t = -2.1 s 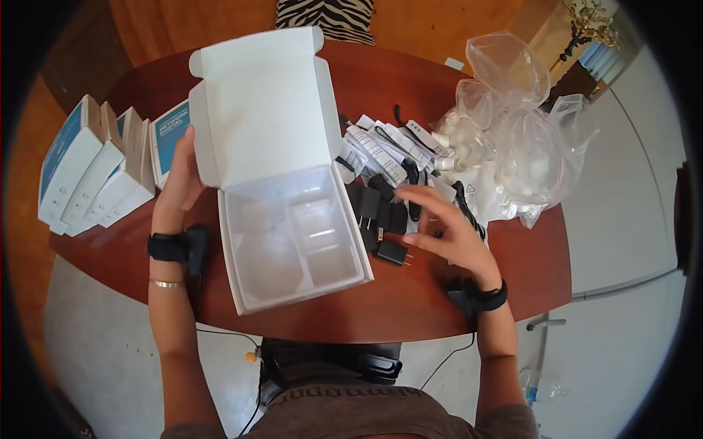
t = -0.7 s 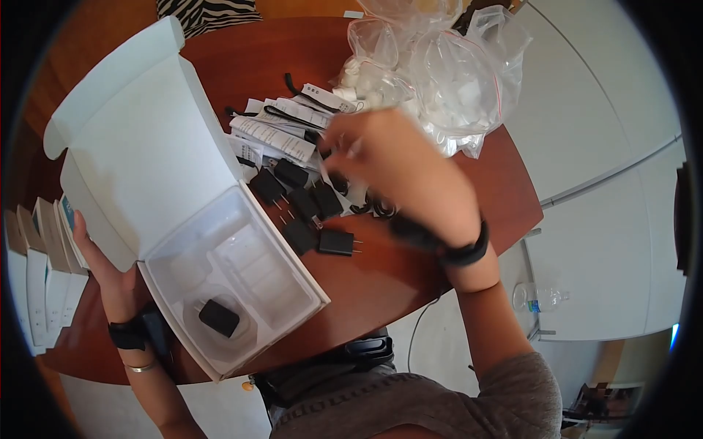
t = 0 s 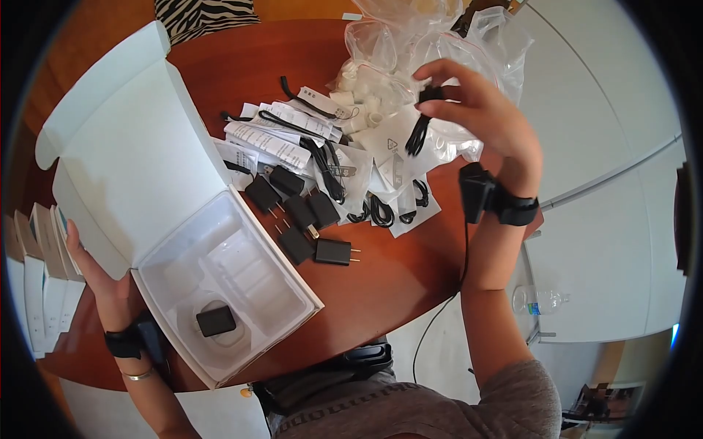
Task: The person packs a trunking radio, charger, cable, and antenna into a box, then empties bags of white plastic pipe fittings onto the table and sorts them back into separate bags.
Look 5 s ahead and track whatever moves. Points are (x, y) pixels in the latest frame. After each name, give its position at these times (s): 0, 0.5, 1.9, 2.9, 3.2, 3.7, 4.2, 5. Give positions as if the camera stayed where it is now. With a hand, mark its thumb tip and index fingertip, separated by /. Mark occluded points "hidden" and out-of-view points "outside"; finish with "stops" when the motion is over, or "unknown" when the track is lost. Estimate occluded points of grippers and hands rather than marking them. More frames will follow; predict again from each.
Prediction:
white and blue cardboard radio box: (198, 247) (200, 247) (200, 250) (207, 268) (202, 266) (199, 267) (212, 269) (215, 268)
black USB wall charger: (215, 320) (219, 320) (199, 327) (219, 339) (211, 340) (211, 339) (231, 348) (230, 346)
black cable in plastic bag: (417, 130) (404, 142) (243, 306) (261, 300) (255, 299) (255, 298) (274, 305) (273, 305)
folded printed paper leaflet: (267, 143) (267, 143) (267, 143) (267, 143) (259, 145) (258, 83) (211, 265) (212, 263)
left hand: (69, 220)/(92, 193) (69, 219)/(91, 195) (68, 219)/(90, 189) (71, 222)/(102, 188) (69, 213)/(98, 187) (70, 212)/(99, 187) (77, 220)/(108, 193) (79, 220)/(107, 192)
right hand: (422, 110)/(419, 82) (420, 164)/(427, 115) (270, 296)/(241, 260) (263, 287)/(236, 268) (301, 170)/(298, 166) (312, 108)/(305, 96) (257, 213)/(249, 198) (327, 137)/(323, 124)

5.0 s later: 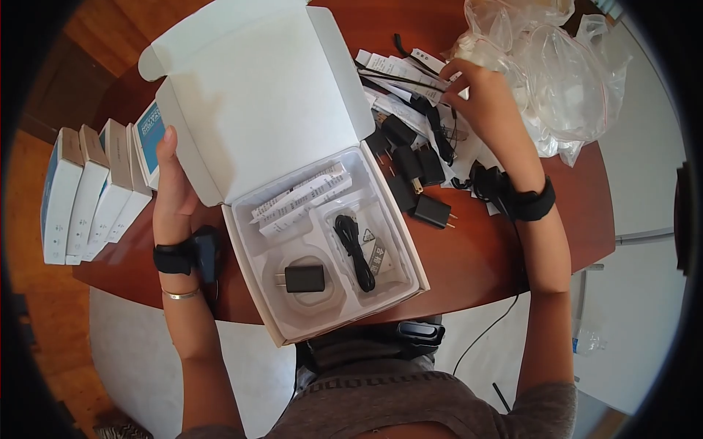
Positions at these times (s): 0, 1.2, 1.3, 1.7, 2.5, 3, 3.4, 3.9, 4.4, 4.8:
white and blue cardboard radio box: (305, 200) (312, 210) (311, 211) (312, 213) (312, 213) (312, 211) (301, 204) (303, 200) (323, 269) (325, 255)
folded printed paper leaflet: (301, 198) (300, 221) (300, 222) (301, 221) (304, 216) (309, 210) (303, 199) (304, 199) hidden hidden
black wrist strap: (401, 79) (290, 207) (291, 208) (283, 208) (293, 199) (310, 190) (302, 205) (304, 205) hidden hidden
left hand: (166, 123)/(202, 107) (171, 135)/(206, 115) (170, 136)/(203, 114) (166, 137)/(205, 115) (167, 138)/(203, 115) (169, 151)/(200, 119) (173, 173)/(199, 129) (189, 205)/(196, 167) (226, 263)/(226, 220) (251, 235)/(257, 189)
right hand: (447, 97)/(444, 84) (351, 210)/(339, 201) (349, 210)/(337, 200) (343, 204)/(332, 196) (352, 190)/(341, 178) (353, 177)/(349, 160) (396, 106)/(416, 17) (398, 193)/(373, 100) (409, 223)/(374, 178) (414, 226)/(365, 203)

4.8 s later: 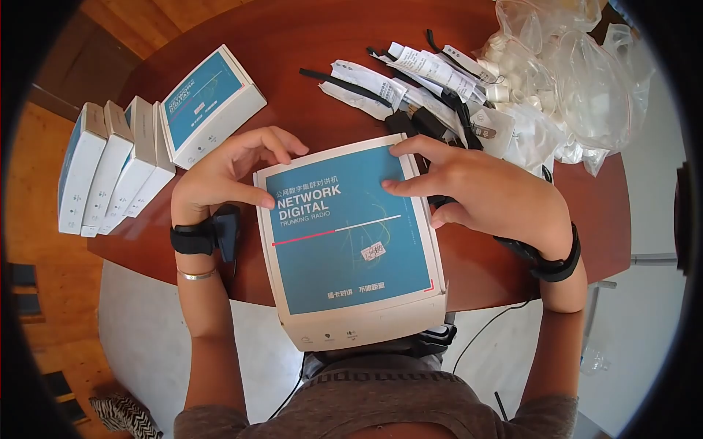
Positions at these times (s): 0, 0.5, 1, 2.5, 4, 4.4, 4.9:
white and blue cardboard radio box: (349, 239) (336, 218) (360, 223) (335, 212) outside outside outside
white and blue cardboard radio box: (210, 104) (210, 104) (210, 104) (210, 104) (210, 104) (210, 101) (259, 171)
left hand: (276, 213)/(286, 168) (252, 159)/(256, 139) (254, 267)/(239, 220) (287, 292)/(239, 221) (301, 38)/(295, 16) (225, 143)/(195, 93) (266, 266)/(255, 191)
right hand: (439, 218)/(393, 190) (404, 177)/(368, 160) (417, 272)/(385, 222) (395, 254)/(354, 212) (407, 278)/(355, 255) (407, 277)/(355, 254) (384, 268)/(335, 198)

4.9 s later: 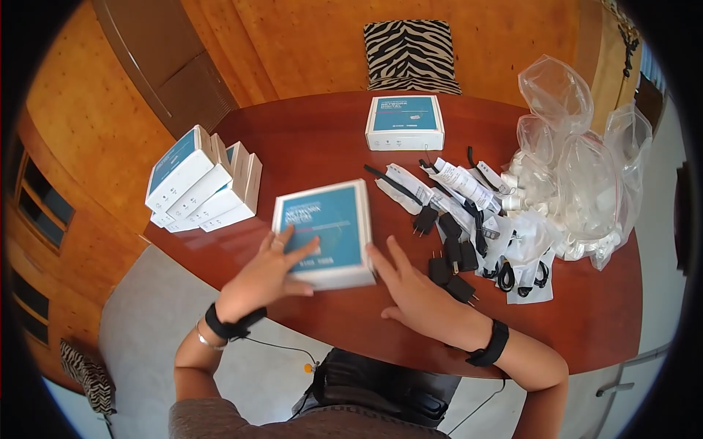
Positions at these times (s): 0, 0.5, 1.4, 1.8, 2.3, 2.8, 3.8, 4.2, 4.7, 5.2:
white and blue cardboard radio box: (323, 234) (348, 243) (356, 253) (356, 258) (362, 251) (367, 253) (364, 231) (365, 238) (363, 252) (373, 276)
folded printed paper leaflet: (465, 182) (465, 182) (465, 182) (465, 182) (465, 182) (465, 182) (465, 182) (465, 182) (457, 184) (488, 109)
left hand: (309, 296)/(318, 243) (316, 310)/(325, 256) (302, 316)/(336, 267) (307, 334)/(340, 309) (314, 317)/(344, 301) (312, 310)/(346, 294) (288, 149)/(303, 143) (278, 155)/(309, 152) (299, 156)/(321, 159) (308, 176)/(321, 171)
right hand: (391, 318)/(369, 259) (393, 272)/(397, 231) (420, 305)/(404, 262) (415, 330)/(412, 322) (421, 304)/(407, 293) (395, 331)/(391, 299) (401, 322)/(405, 298) (394, 310)/(410, 302) (465, 233)/(470, 218) (474, 186)/(469, 158)

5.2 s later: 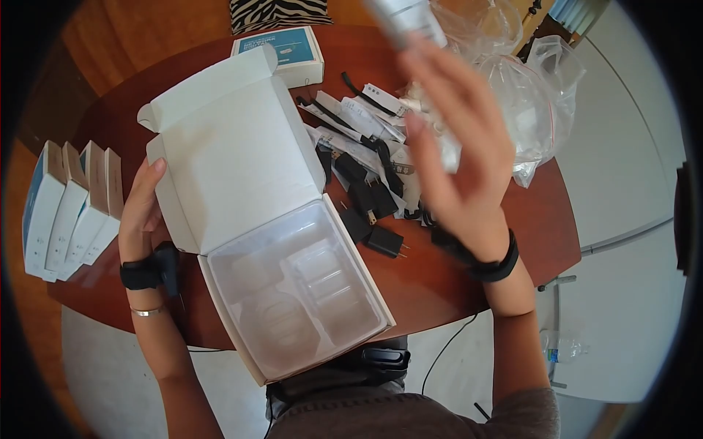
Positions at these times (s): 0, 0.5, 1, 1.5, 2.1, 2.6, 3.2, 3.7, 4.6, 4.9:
white and blue cardboard radio box: (275, 247) (277, 249) (277, 251) (278, 254) (269, 241) (262, 230) stops
folded printed paper leaflet: (404, 18) (278, 250) (278, 249) (277, 251) (260, 246) (255, 226) stops
black wrist strap: (332, 115) (332, 115) (338, 122) (243, 164) (272, 237) (268, 217) stops
black cable in plastic bag: (389, 167) hidden hidden hidden hidden (387, 166) (409, 164) (402, 169) (395, 173) (397, 163)
left hand: (161, 157)/(179, 144) (157, 161)/(174, 145) (157, 162)/(178, 148) (158, 161)/(183, 147) (144, 158)/(161, 139) (111, 164)/(142, 144) stops
right hand: (405, 117)/(396, 75) (330, 181)/(339, 174) (370, 153)/(372, 141) (322, 222)/(289, 154) (344, 202)/(337, 196) (391, 190)/(385, 173) (406, 155)/(406, 152) (398, 158)/(397, 144) (392, 176)/(391, 143) (399, 171)/(397, 134)

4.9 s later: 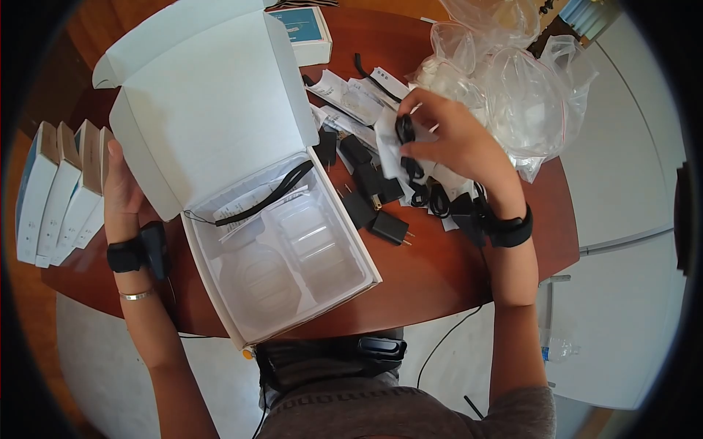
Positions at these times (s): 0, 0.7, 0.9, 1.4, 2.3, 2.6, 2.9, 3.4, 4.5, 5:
white and blue cardboard radio box: (259, 211) (252, 215) (251, 216) (261, 219) (263, 223) (257, 225) (278, 245) (289, 267) (225, 196) (219, 12)
black wrist strap: (268, 198) (266, 208) (266, 210) (271, 208) (275, 209) (267, 214) hidden hidden hidden hidden
black cable in plastic bag: (406, 146) (339, 273) (325, 253) (323, 252) (320, 231) (321, 257) (333, 264) hidden hidden hidden
black USB wall charger: (368, 181) (368, 181) (368, 181) (360, 175) (289, 300) (286, 303) (273, 319) hidden hidden hidden
right hand: (408, 155)/(409, 116) (352, 276)/(324, 245) (344, 254)/(323, 231) (362, 186)/(373, 160) (329, 300)/(322, 295) (367, 176)/(360, 107) (353, 205)/(336, 141) (356, 242)/(328, 217) (316, 244)/(291, 179) (347, 278)/(306, 248)

